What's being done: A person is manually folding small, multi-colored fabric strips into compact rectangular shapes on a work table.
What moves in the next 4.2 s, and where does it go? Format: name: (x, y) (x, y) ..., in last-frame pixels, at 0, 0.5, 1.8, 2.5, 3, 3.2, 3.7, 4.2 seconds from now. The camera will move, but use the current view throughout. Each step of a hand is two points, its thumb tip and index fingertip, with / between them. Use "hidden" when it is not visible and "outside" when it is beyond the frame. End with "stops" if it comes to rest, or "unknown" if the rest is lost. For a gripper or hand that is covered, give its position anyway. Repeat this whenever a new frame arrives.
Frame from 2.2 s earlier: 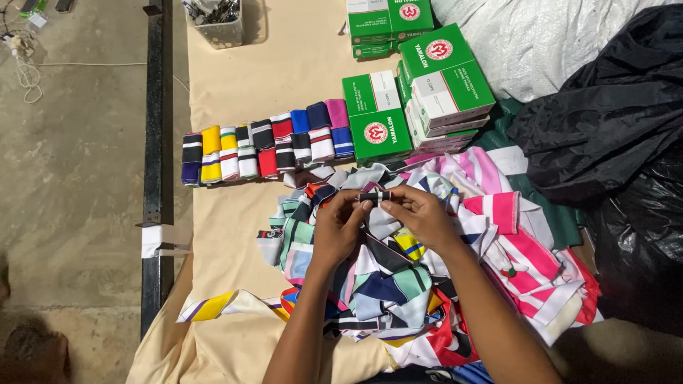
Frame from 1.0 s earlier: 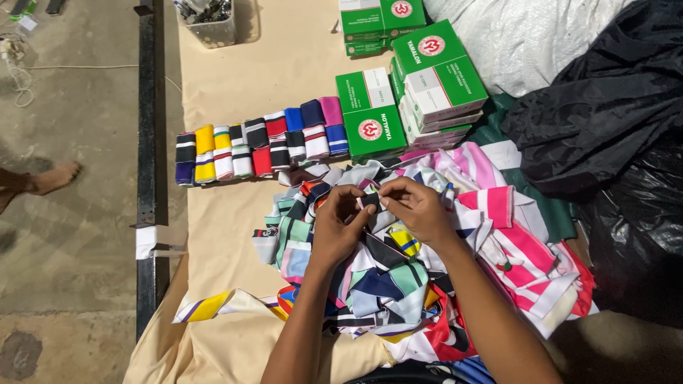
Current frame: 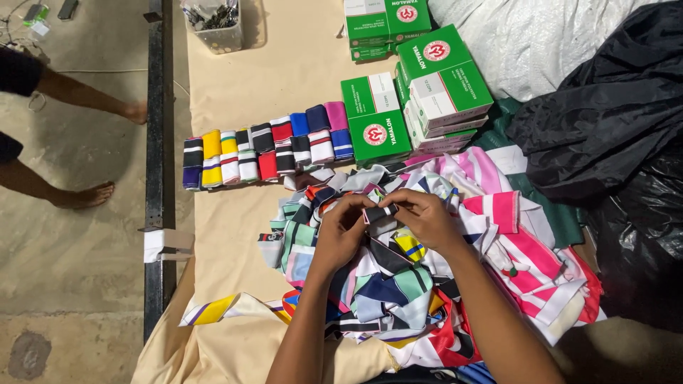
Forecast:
black fabric strip with white stripes: (379, 213) (374, 210) (371, 201) (374, 213) (376, 201) (372, 201) (370, 201) (375, 210)
left hand: (371, 215)/(373, 203) (377, 215)/(370, 200) (372, 212)/(368, 202) (357, 213)/(371, 202) (371, 209)/(370, 200) (373, 211)/(362, 192) (370, 208)/(371, 200) (369, 212)/(371, 198)

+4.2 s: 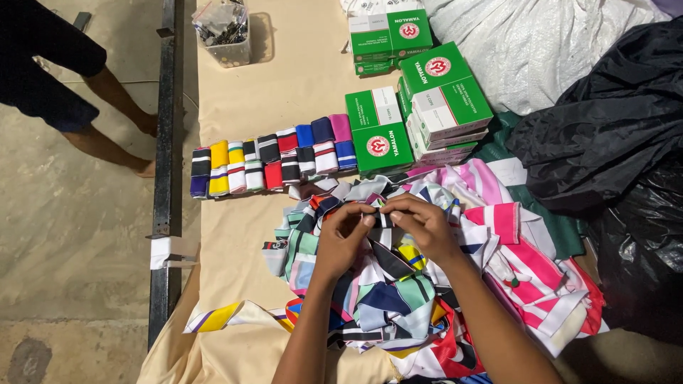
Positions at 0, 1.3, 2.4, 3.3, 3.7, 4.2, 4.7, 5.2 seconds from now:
black fabric strip with white stripes: (378, 219) (373, 208) (374, 209) (372, 211) (371, 208) (382, 209) (391, 206) (400, 201)
left hand: (372, 221)/(374, 207) (372, 214)/(374, 213) (374, 219)/(374, 211) (375, 218)/(373, 209) (376, 218)/(372, 208) (371, 226)/(369, 202) (379, 231)/(375, 225) (389, 239)/(387, 236)
right hand: (395, 213)/(383, 210) (386, 214)/(379, 209) (387, 217)/(381, 207) (388, 216)/(384, 192) (387, 214)/(382, 206) (396, 213)/(393, 207) (399, 212)/(398, 202) (410, 201)/(411, 193)

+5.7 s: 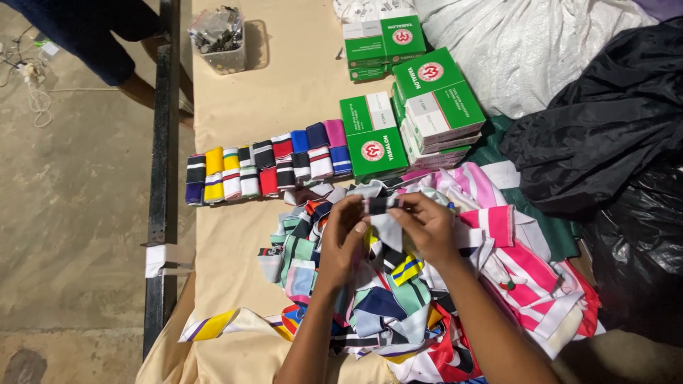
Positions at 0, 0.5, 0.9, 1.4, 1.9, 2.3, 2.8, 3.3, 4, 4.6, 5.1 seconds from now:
black fabric strip with white stripes: (382, 206) (373, 211) (371, 213) (374, 221) (371, 213) stops
left hand: (365, 224)/(363, 196) (377, 221)/(371, 195) (372, 220)/(368, 210) (362, 227)/(368, 215) (367, 221)/(357, 199) (369, 223)/(368, 213) (370, 223)/(364, 206) (375, 224)/(361, 192) (368, 223)/(366, 208) (370, 224)/(362, 204) (364, 226)/(366, 212)
right hand: (393, 212)/(393, 204) (382, 218)/(377, 208) (384, 218)/(377, 210) (391, 216)/(382, 211) (383, 220)/(376, 212) (386, 219)/(378, 210) (381, 222)/(374, 212) (383, 218)/(375, 210) (386, 219)/(377, 206) (380, 224)/(376, 211) (385, 222)/(378, 209)

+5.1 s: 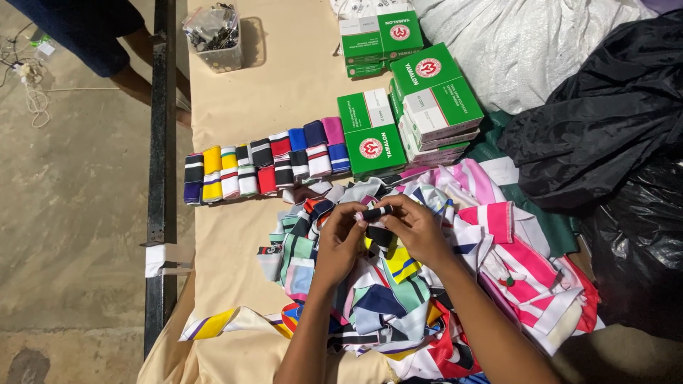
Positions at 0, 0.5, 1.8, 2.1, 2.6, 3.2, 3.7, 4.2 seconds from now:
left hand: (363, 223)/(366, 209) (372, 229)/(368, 210) (375, 224)/(373, 221) (374, 224)/(372, 219) (362, 218)/(366, 205) (371, 216)/(368, 199) (369, 216)/(366, 208) (368, 219)/(365, 210)

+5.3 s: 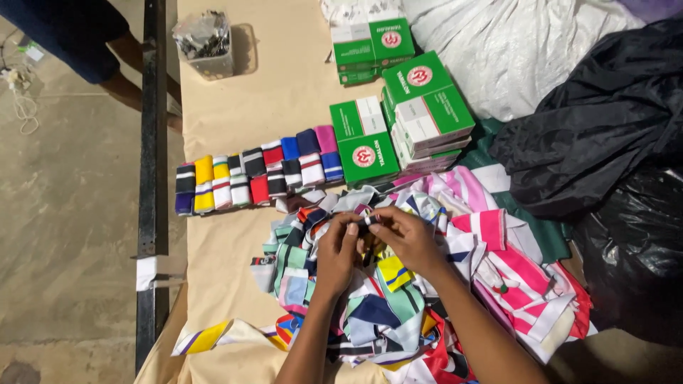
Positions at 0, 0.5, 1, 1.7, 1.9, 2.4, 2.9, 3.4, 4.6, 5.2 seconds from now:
black fabric strip with white stripes: (365, 222) (362, 225) (360, 220) (366, 229) (366, 223) (326, 167) (329, 156) (335, 160) (329, 169) (329, 169)
pink and white fabric strip: hidden hidden hidden hidden hidden (347, 241) (347, 241) (347, 241) hidden (360, 229)
left hand: (352, 222)/(362, 217) (360, 231)/(357, 217) (363, 227)/(360, 218) (358, 237)/(361, 218) (363, 236)/(364, 227) (331, 175)/(324, 162) (332, 166)/(324, 149) (353, 178)/(332, 151) (357, 207)/(357, 185) (345, 222)/(350, 217)
right hand: (375, 227)/(368, 215) (382, 220)/(366, 215) (372, 228)/(369, 217) (379, 232)/(370, 224) (372, 227)/(363, 209) (374, 222)/(369, 200) (371, 225)/(364, 204) (369, 226)/(363, 211) (371, 235)/(366, 214) (381, 218)/(377, 214)

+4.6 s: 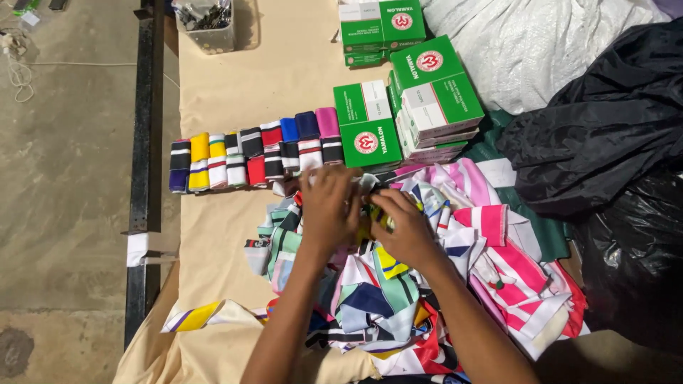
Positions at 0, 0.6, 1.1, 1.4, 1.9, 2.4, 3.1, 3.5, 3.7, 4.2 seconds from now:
pink and white fabric strip: hidden (362, 214) (352, 211) (351, 215) (355, 226) (353, 218) (360, 209) (361, 224) (362, 221) (363, 208)
left hand: (360, 192)/(363, 169) (347, 206)/(352, 202) (356, 214)/(340, 220) (355, 209)/(352, 229) (372, 232)/(368, 215) (361, 215)/(373, 184) (361, 219)/(359, 218) (345, 218)/(361, 213) (350, 214)/(363, 211) (362, 219)/(348, 191)
right hand: (373, 221)/(370, 200) (385, 205)/(381, 200) (365, 230)/(367, 207) (363, 229)/(359, 212) (374, 214)/(366, 204) (369, 225)/(365, 216) (370, 214)/(370, 213) (376, 212)/(367, 208) (378, 209)/(368, 205) (373, 216)/(374, 207)

